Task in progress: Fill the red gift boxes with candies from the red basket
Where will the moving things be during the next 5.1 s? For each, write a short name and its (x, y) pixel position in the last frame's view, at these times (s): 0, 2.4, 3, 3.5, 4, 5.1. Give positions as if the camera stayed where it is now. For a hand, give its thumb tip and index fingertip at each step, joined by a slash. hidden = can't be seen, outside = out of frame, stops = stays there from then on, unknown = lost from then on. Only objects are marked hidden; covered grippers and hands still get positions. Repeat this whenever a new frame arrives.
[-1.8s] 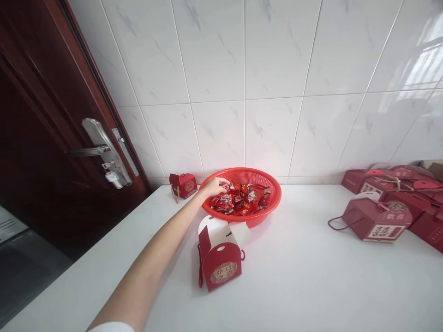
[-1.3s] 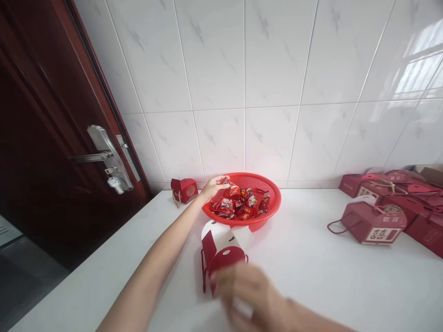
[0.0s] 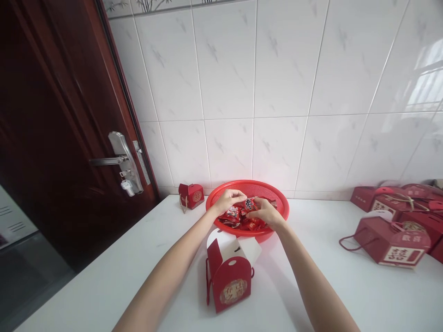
bunch of red wrapped candies: (250, 205) (267, 194) (265, 194) (262, 194) (271, 189) (270, 190)
left hand: (249, 197)/(246, 201) (258, 187)/(258, 186) (256, 183)/(258, 183) (254, 180)/(256, 178) (258, 188)/(259, 187) (247, 186)/(238, 195)
right hand: (243, 216)/(246, 205) (254, 196)/(263, 191) (258, 191)/(263, 192) (255, 193)/(261, 191) (265, 188)/(270, 188) (264, 188)/(270, 188)

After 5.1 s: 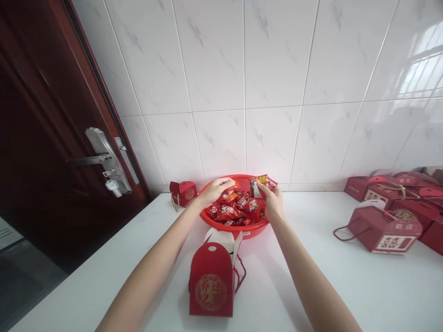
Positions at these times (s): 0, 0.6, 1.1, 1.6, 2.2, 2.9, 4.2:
red gift box with red cord handles: (213, 277) (213, 277) (205, 298) (235, 280) (237, 294) (236, 293) (225, 285)
bunch of red wrapped candies: (264, 185) (229, 199) (219, 212) (228, 229) (235, 232) (229, 264) (222, 274)
small red-orange candy packet: (229, 195) (212, 247) hidden hidden hidden hidden hidden
left hand: (238, 182)/(230, 192) (220, 241)/(213, 256) (205, 300)/(214, 280) (211, 275)/(223, 251) (209, 287)/(219, 257) (210, 283)/(234, 243) (197, 277)/(209, 293)
right hand: (257, 183)/(263, 183) (224, 199)/(228, 192) (214, 214)/(217, 203) (223, 245)/(222, 235) (221, 249)/(233, 244) (238, 267)/(225, 272) (254, 265)/(229, 257)

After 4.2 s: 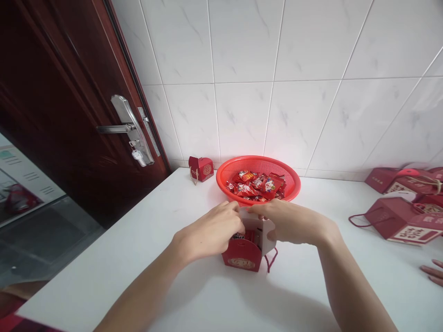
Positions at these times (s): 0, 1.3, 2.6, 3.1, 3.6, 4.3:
red gift box with red cord handles: (246, 245) (234, 257) (239, 252) (239, 246) (239, 250) (235, 247)
left hand: (224, 235)/(235, 249) (219, 258)/(231, 253) unknown
right hand: (275, 232)/(251, 224) (262, 248)/(248, 238) (263, 244)/(250, 228) (255, 225)/(252, 223) (254, 246)/(253, 212) (248, 266)/(247, 232)

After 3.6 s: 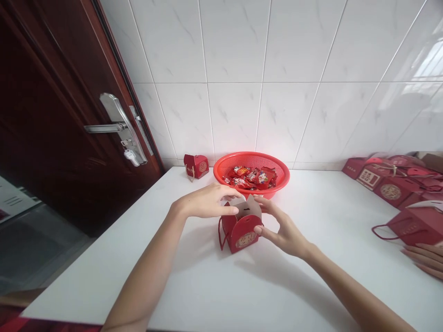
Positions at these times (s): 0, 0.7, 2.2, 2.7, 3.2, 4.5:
right hand: (254, 225)/(251, 198) (249, 244)/(247, 215) (251, 244)/(247, 226) (253, 245)/(248, 227) (253, 245)/(248, 229) (256, 243)/(250, 225)

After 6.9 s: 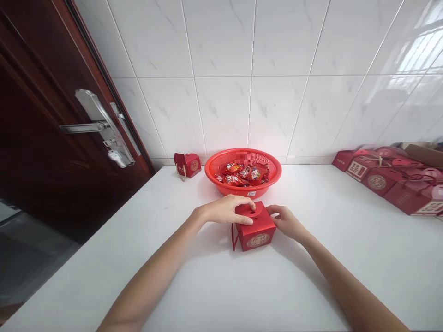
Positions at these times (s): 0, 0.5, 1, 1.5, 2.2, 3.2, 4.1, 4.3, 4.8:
red gift box with red cord handles: (255, 228) (260, 226) (260, 228) (265, 227) (255, 219) (265, 207) (261, 203) (264, 207) (267, 214)
left hand: (254, 223)/(255, 213) (262, 217)/(261, 207) (238, 218)/(251, 200) (249, 192)/(256, 183) (257, 201)/(254, 162) (260, 194)/(253, 169) (259, 193)/(257, 188) (264, 201)/(263, 192) (269, 211)/(266, 197)
right hand: (263, 217)/(263, 217) (271, 205)/(270, 211) (269, 205)/(270, 213) (279, 190)/(282, 200) (254, 192)/(271, 189) (257, 175)/(265, 179) (252, 171)/(260, 176) (255, 187)/(265, 183) (272, 186)/(276, 182)

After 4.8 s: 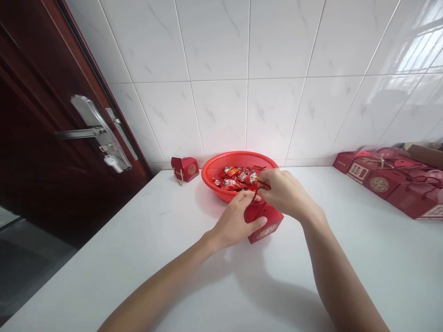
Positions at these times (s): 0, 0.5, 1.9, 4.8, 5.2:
red gift box with red cord handles: (264, 221) (262, 225) (249, 226) hidden hidden
left hand: (266, 218)/(264, 202) (265, 224)/(262, 202) (252, 199)/(250, 196) (186, 163)/(185, 159) unknown
right hand: (269, 192)/(272, 188) (267, 200)/(269, 200) (258, 193)/(251, 200) unknown

